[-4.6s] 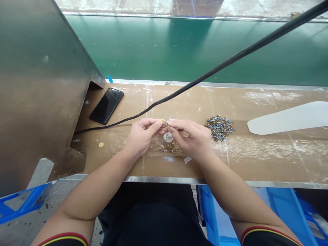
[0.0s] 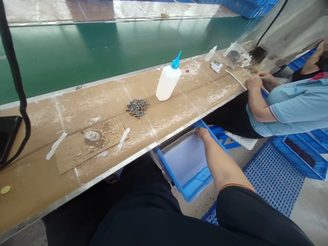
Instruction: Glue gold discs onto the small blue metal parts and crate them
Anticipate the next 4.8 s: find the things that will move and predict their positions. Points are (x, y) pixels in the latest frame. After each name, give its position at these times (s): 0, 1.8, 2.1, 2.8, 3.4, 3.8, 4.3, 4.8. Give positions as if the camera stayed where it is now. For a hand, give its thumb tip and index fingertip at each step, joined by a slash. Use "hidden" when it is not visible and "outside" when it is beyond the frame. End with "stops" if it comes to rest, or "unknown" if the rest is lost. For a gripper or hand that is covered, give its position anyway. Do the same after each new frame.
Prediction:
small blue metal part: hidden hidden hidden hidden (83, 126) (83, 134) (85, 141) (83, 142)
right hand: (191, 130)/(194, 129) (187, 121)/(185, 118) (134, 114)/(132, 113) (94, 108)/(99, 107) (86, 128)/(86, 127) (83, 134)/(86, 135) (89, 137)/(88, 142) (86, 138)/(86, 143)

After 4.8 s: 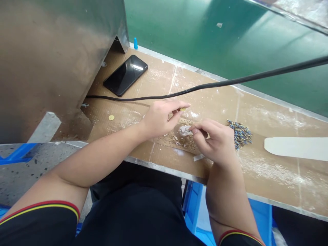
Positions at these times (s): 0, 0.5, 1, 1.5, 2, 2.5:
gold disc: (182, 109) (182, 108) (184, 111) (185, 112) (191, 109) (192, 113)
small blue metal part: (189, 130) (189, 130) (198, 119) (192, 117) stops
left hand: (182, 112)/(191, 109) (182, 112)/(190, 106) (185, 114)/(193, 107) (187, 115)/(190, 111) (196, 110)/(190, 113) (198, 113)/(192, 115)
right hand: (196, 129)/(191, 134) (198, 132)/(192, 134) (204, 124)/(199, 123) (199, 124)/(195, 121) (202, 121)/(195, 118) (201, 120)/(193, 119)

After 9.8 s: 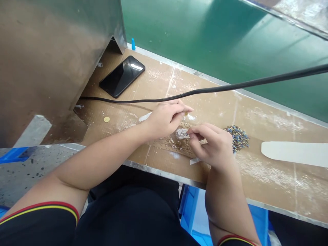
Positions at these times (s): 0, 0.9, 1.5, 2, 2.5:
gold disc: (188, 116) (189, 117) (192, 111) stops
small blue metal part: (186, 133) (195, 121) (197, 116) stops
left hand: (183, 112)/(195, 114) (188, 115)/(192, 113) (197, 108)/(190, 112) (203, 109)/(194, 114) (201, 113)/(194, 113)
right hand: (194, 134)/(188, 137) (201, 125)/(196, 124) (200, 121)/(197, 119) (199, 120)/(197, 117) (199, 119)/(195, 117)

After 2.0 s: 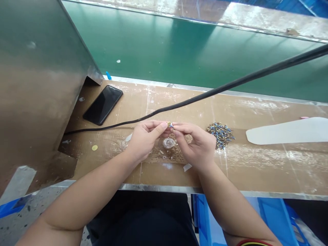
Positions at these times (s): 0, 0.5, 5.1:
right hand: (176, 131)/(172, 130) (176, 130)/(171, 130) (250, 187)/(254, 187)

